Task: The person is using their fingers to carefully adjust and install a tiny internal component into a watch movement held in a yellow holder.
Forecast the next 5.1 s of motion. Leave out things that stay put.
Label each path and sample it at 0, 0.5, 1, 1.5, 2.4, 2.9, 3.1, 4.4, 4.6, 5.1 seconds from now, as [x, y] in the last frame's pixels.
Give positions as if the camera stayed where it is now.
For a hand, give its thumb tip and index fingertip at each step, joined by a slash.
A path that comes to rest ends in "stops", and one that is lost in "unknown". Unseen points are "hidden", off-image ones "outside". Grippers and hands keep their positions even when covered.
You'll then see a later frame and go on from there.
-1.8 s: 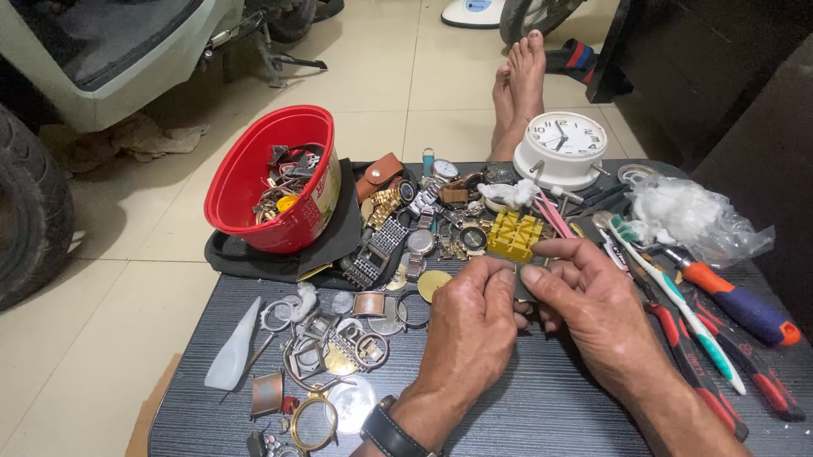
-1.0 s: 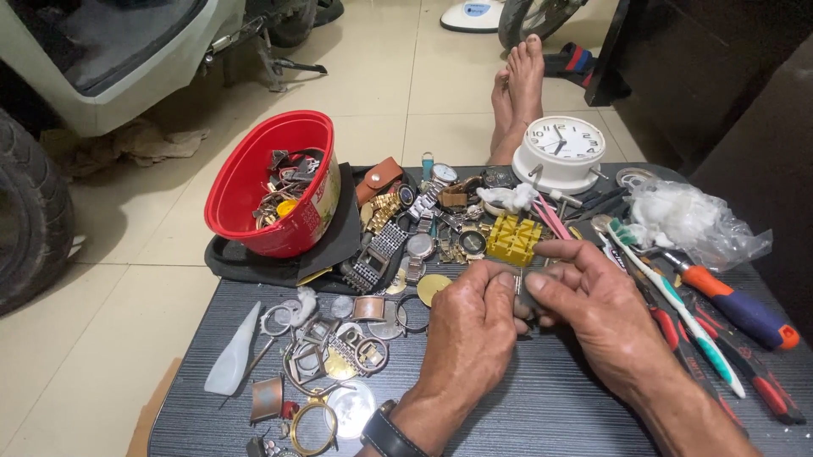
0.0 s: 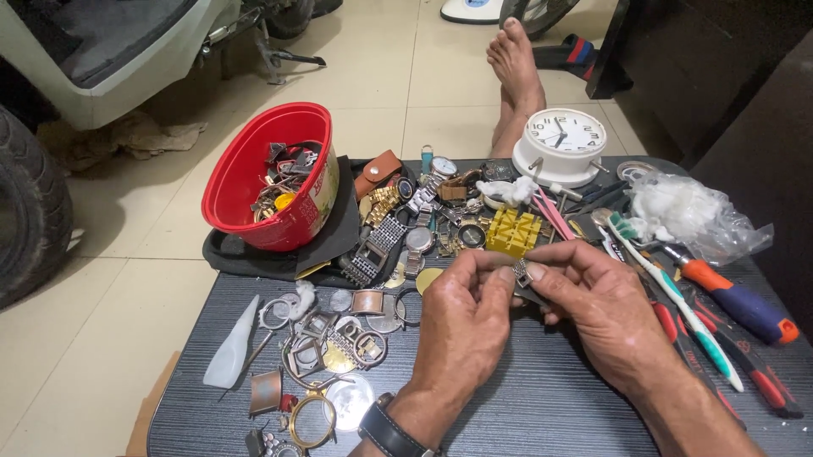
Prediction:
left hand: [511, 279]/[515, 267] [504, 283]/[503, 261] [516, 294]/[503, 252] [524, 300]/[512, 261] [516, 297]/[511, 254] [520, 296]/[512, 253] [514, 294]/[500, 248] [513, 296]/[510, 255] [510, 296]/[508, 255] [519, 291]/[518, 254]
right hand: [535, 278]/[526, 259] [544, 270]/[539, 252] [528, 279]/[524, 253] [541, 262]/[541, 247] [528, 269]/[517, 256] [540, 266]/[544, 247] [538, 272]/[545, 244] [528, 277]/[538, 252] [530, 279]/[535, 254] [531, 274]/[523, 268]

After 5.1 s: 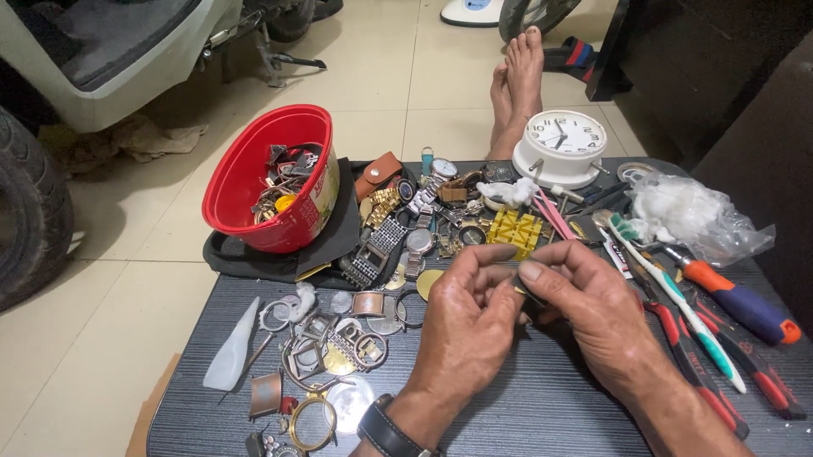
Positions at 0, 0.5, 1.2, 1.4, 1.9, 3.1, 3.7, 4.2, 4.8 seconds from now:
left hand: [518, 292]/[518, 255] [518, 291]/[515, 250] [520, 293]/[511, 258] [512, 293]/[509, 258] [510, 288]/[502, 257] [507, 286]/[499, 261] [506, 284]/[502, 264] stops
right hand: [531, 275]/[523, 268] [531, 269]/[520, 253] [540, 268]/[546, 247] [529, 278]/[541, 245] [527, 277]/[535, 255] [522, 279]/[524, 264] [526, 281]/[527, 258] [534, 272]/[537, 252] [533, 270]/[538, 252]

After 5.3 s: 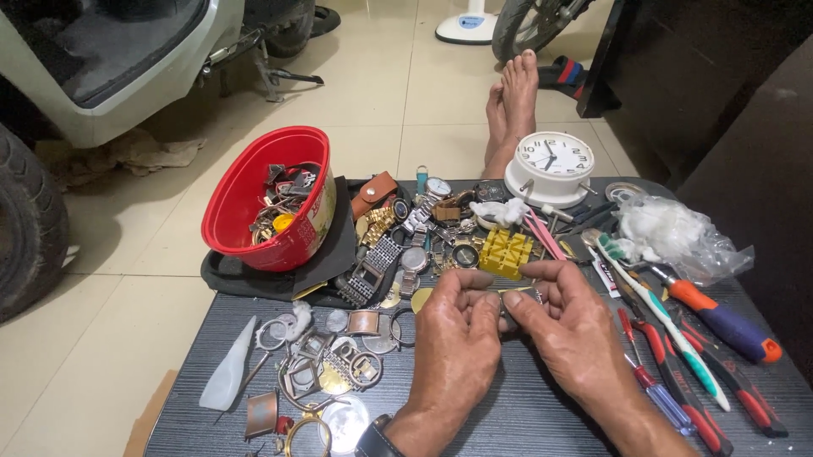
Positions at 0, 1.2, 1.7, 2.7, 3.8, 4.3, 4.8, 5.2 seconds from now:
left hand: [494, 305]/[493, 283] [498, 316]/[499, 284] [500, 316]/[500, 285] [499, 313]/[496, 280] [500, 316]/[501, 286] [496, 312]/[492, 277] [498, 313]/[495, 280] [508, 320]/[507, 297]
right hand: [516, 304]/[524, 272] [525, 310]/[529, 269] [524, 298]/[531, 271] [519, 306]/[530, 264] [525, 296]/[532, 270] [520, 303]/[533, 266] [528, 290]/[534, 270] [529, 286]/[541, 270]

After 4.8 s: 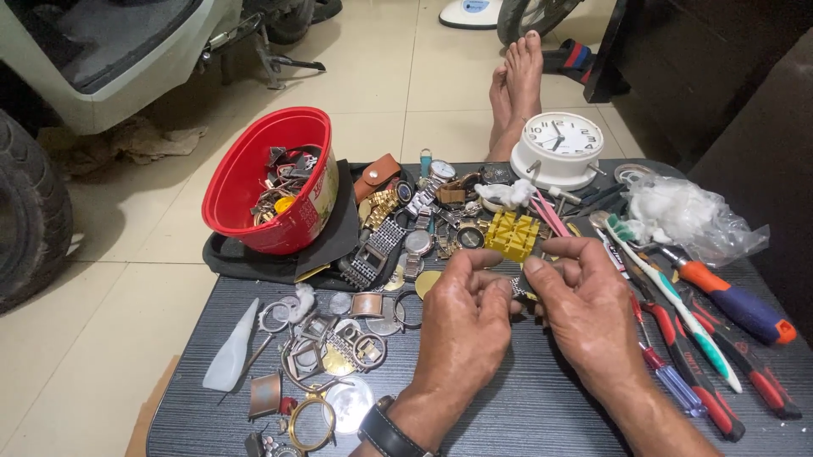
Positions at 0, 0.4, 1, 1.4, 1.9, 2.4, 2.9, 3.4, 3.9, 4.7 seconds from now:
metal watch band with clasp: [521, 288] [522, 287] [535, 290] [538, 288] [523, 293] [535, 283] [538, 288] [528, 285] stops
left hand: [504, 292]/[501, 259] [514, 299]/[513, 276] [523, 307]/[533, 270] [512, 282]/[516, 300] [509, 294]/[526, 286] [521, 296]/[540, 290] [524, 298]/[543, 302] [517, 287]/[528, 295] [513, 289]/[527, 299] [517, 288]/[529, 303]
right hand: [534, 270]/[540, 250] [536, 266]/[547, 249] [546, 265]/[550, 251] [550, 264]/[552, 252] [524, 276]/[522, 254] [541, 257]/[534, 259] [538, 260]/[538, 273] stops

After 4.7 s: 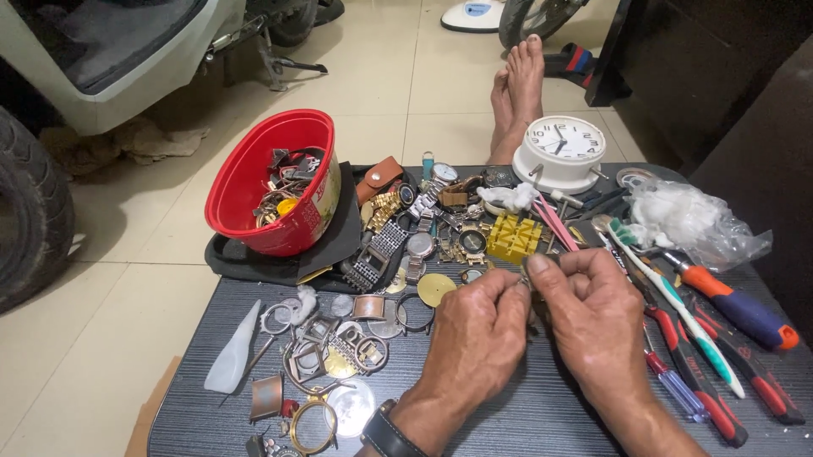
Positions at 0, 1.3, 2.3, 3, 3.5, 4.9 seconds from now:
left hand: [521, 291]/[532, 306] [507, 297]/[531, 293] [503, 301]/[533, 290] [523, 289]/[530, 303] [514, 281]/[514, 308] [504, 287]/[521, 293]
right hand: [538, 266]/[546, 278] [533, 275]/[534, 263] [542, 269]/[545, 258] [544, 270]/[544, 254] [537, 277]/[541, 260] [528, 284]/[535, 265]

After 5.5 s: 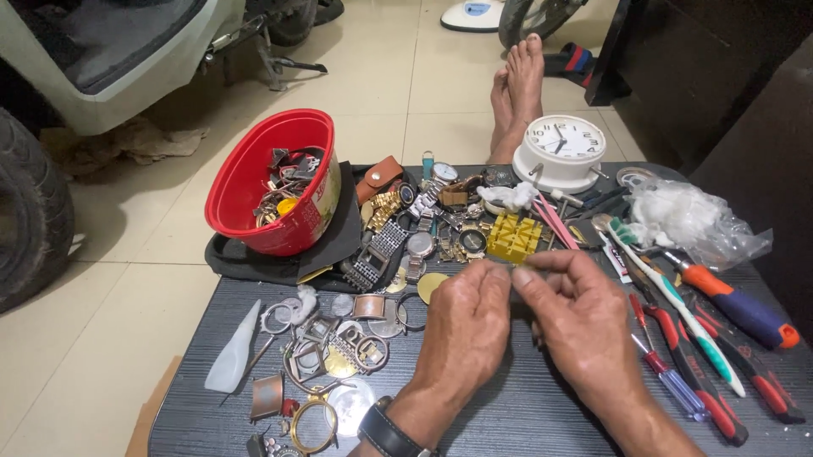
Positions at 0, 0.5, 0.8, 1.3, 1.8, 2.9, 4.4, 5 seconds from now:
metal watch band with clasp: [513, 281] [517, 278] [517, 282] [524, 284] [533, 292] [523, 293] stops
left hand: [501, 277]/[514, 296] [505, 276]/[517, 295] [508, 279]/[516, 301] [517, 287]/[535, 282] [520, 292]/[528, 295] [511, 293]/[520, 273] [503, 286]/[503, 258] [512, 290]/[509, 262]
right hand: [522, 284]/[527, 268] [533, 275]/[540, 259] [524, 282]/[528, 264] [533, 279]/[534, 258] [539, 273]/[547, 255] [531, 280]/[540, 258] [534, 293]/[536, 255] [533, 281]/[540, 259]

